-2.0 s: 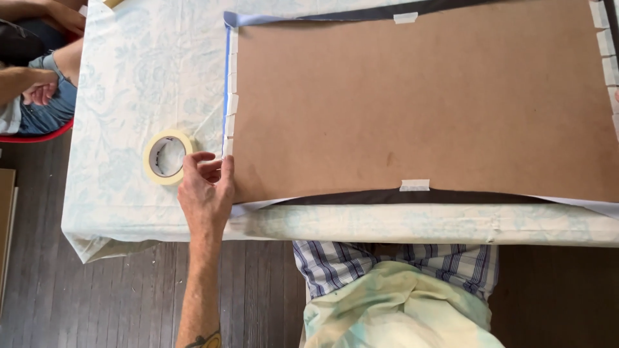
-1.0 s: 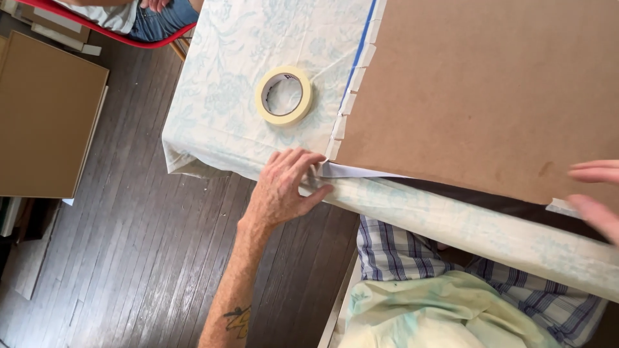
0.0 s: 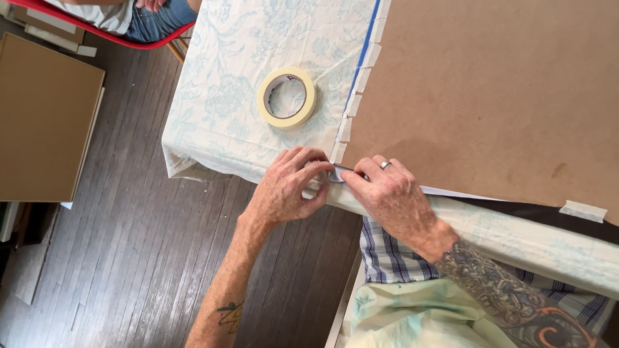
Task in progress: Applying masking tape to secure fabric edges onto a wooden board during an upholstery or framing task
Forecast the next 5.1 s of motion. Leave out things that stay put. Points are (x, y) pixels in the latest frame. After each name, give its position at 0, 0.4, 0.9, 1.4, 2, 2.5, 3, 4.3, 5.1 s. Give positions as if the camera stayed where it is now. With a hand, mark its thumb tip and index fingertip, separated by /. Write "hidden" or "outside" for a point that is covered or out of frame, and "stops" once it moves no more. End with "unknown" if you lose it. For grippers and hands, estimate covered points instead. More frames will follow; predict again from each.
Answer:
dark and blue fabric: (513, 208) (508, 205) (508, 205) (507, 206) (507, 207) (534, 212) (440, 187) (502, 210) (524, 215)
left hand: (326, 185)/(336, 168) (333, 170)/(334, 163) (335, 173)/(343, 147) (332, 168)/(329, 145) (332, 163)/(329, 143) (334, 155)/(340, 149) (335, 157)/(343, 146) (327, 154)/(327, 146) (312, 151)/(313, 144)
right hand: (353, 178)/(349, 179) (346, 166)/(348, 167) (347, 167)/(347, 166) (341, 161)/(337, 159) (340, 157)/(343, 157) (416, 179)/(404, 172) (458, 191)/(466, 190) outside outside

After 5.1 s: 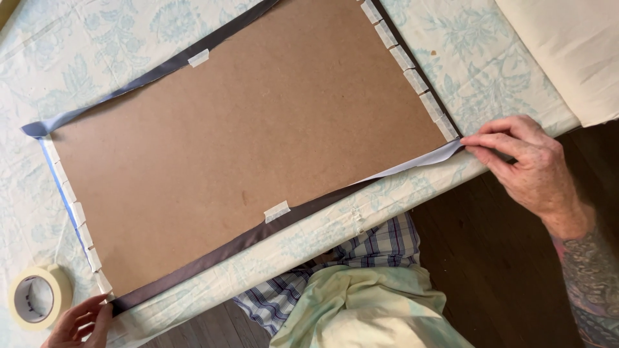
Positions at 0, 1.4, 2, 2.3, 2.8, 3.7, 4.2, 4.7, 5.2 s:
dark and blue fabric: (251, 237) (243, 237) (245, 239) (250, 230) (277, 215) (280, 213) (268, 219) (261, 224) (259, 224)
left hand: (106, 305)/(103, 298) (106, 307)/(102, 299) (159, 262)/(149, 257) (430, 162)/(439, 147) (443, 153)/(446, 149) (460, 134)/(449, 144) (440, 138)/(434, 114) (428, 137)/(433, 125) (446, 125)/(444, 118)
right hand: (469, 151)/(464, 138) (460, 156)/(460, 148) (464, 161)/(450, 149) (462, 157)/(451, 144) (466, 159)/(463, 137) (463, 149)/(466, 121) (454, 128)/(450, 112) (452, 127)/(440, 114) (454, 123)/(450, 116)

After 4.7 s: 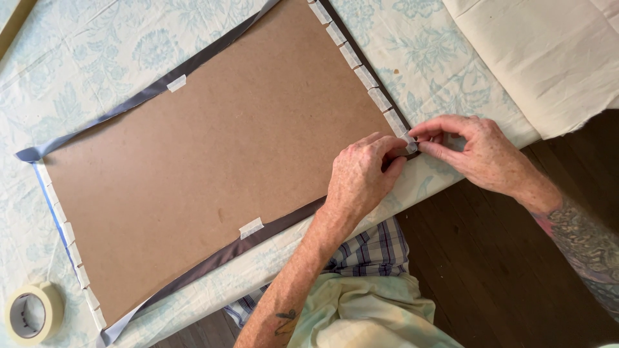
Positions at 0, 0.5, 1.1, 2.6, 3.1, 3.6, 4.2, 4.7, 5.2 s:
roll of masking tape: (34, 313) (34, 313) (34, 313) (4, 302) (54, 330) (113, 276) (130, 259) (117, 265) (66, 296)
dark and blue fabric: (232, 251) (232, 251) (223, 256) (144, 310) stops
torn strip of masking tape: hidden hidden hidden hidden hidden (151, 249) (161, 231) (161, 235) (142, 254)
left hand: (399, 159)/(405, 147) (415, 147)/(414, 140) (404, 137)/(398, 143) (45, 299)/(27, 286) (99, 340)/(76, 322) (125, 279)/(137, 256) (145, 252)/(153, 239) (135, 252)/(146, 250) (9, 287)/(10, 276)
right hand: (420, 150)/(409, 138) (421, 147)/(418, 139) (414, 153)/(410, 127) (319, 157)/(308, 139) (100, 305)/(96, 294) (158, 239)/(160, 232) (155, 247)/(147, 206) (153, 243)/(148, 239) (154, 257)/(144, 251)

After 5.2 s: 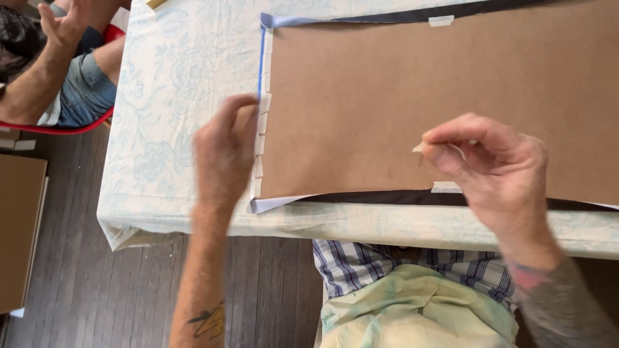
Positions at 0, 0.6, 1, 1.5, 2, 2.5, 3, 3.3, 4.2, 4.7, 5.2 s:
roll of masking tape: (276, 153) (200, 157) stops
dark and blue fabric: (397, 197) (397, 197) (397, 197) (397, 197) (397, 197) (397, 197) (397, 197) (397, 197) (397, 197) (418, 194) (424, 198)
torn strip of masking tape: (421, 149) (442, 183) (424, 191) (414, 177) (413, 179) (413, 179) (412, 180) (411, 181) (412, 190) stops
left hand: (260, 118)/(263, 110) (269, 150)/(246, 130) (423, 192)/(420, 188) (412, 186)/(412, 176) (405, 187)/(407, 175) (402, 187)/(406, 173) (409, 190)/(410, 174) (410, 188)/(413, 174) (399, 195)/(403, 170) (405, 193)/(404, 190) (408, 192)/(401, 193)
right hand: (427, 158)/(433, 147) (447, 186)/(443, 181) (429, 192)/(426, 169) (424, 187)/(424, 181) (417, 189)/(430, 183) (414, 190)/(427, 181) (413, 192)/(423, 180) (415, 192)/(420, 179) (428, 196)/(417, 183) (422, 197)/(418, 186) (426, 188)/(422, 188)

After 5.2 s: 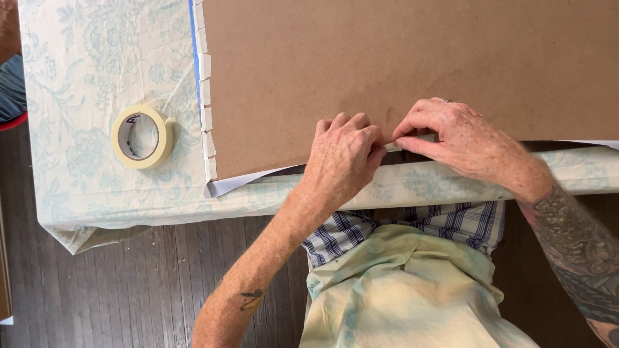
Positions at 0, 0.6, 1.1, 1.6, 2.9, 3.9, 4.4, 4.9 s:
left hand: (382, 148)/(375, 150) (384, 150)/(368, 151) (379, 150)/(368, 152) (381, 150)/(370, 151) (369, 145)/(358, 153) (373, 147)/(360, 153) (375, 145)/(369, 146) (376, 143)/(370, 137)
right hand: (400, 142)/(396, 143) (391, 152)/(402, 150) (395, 149)/(395, 146) (395, 153)/(397, 148) (387, 148)/(398, 148) (388, 146)/(403, 148) (388, 150)/(403, 150) (387, 151)/(395, 151)

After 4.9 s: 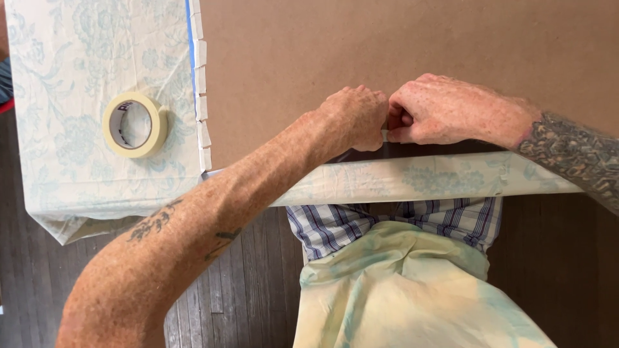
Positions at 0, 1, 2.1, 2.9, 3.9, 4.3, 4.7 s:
dark and blue fabric: (392, 152) (379, 150) (322, 153) stops
left hand: (378, 132)/(372, 125) (384, 135)/(349, 121) (406, 174)/(398, 143) (407, 169)/(399, 144) (392, 140)/(394, 137) (402, 139)/(401, 134) (406, 124)/(400, 136)
right hand: (390, 139)/(399, 139) (403, 130)/(414, 118) (422, 132)/(413, 132) (419, 135)/(412, 130) (423, 114)/(421, 125) (431, 125)/(421, 119) (438, 132)/(423, 119)

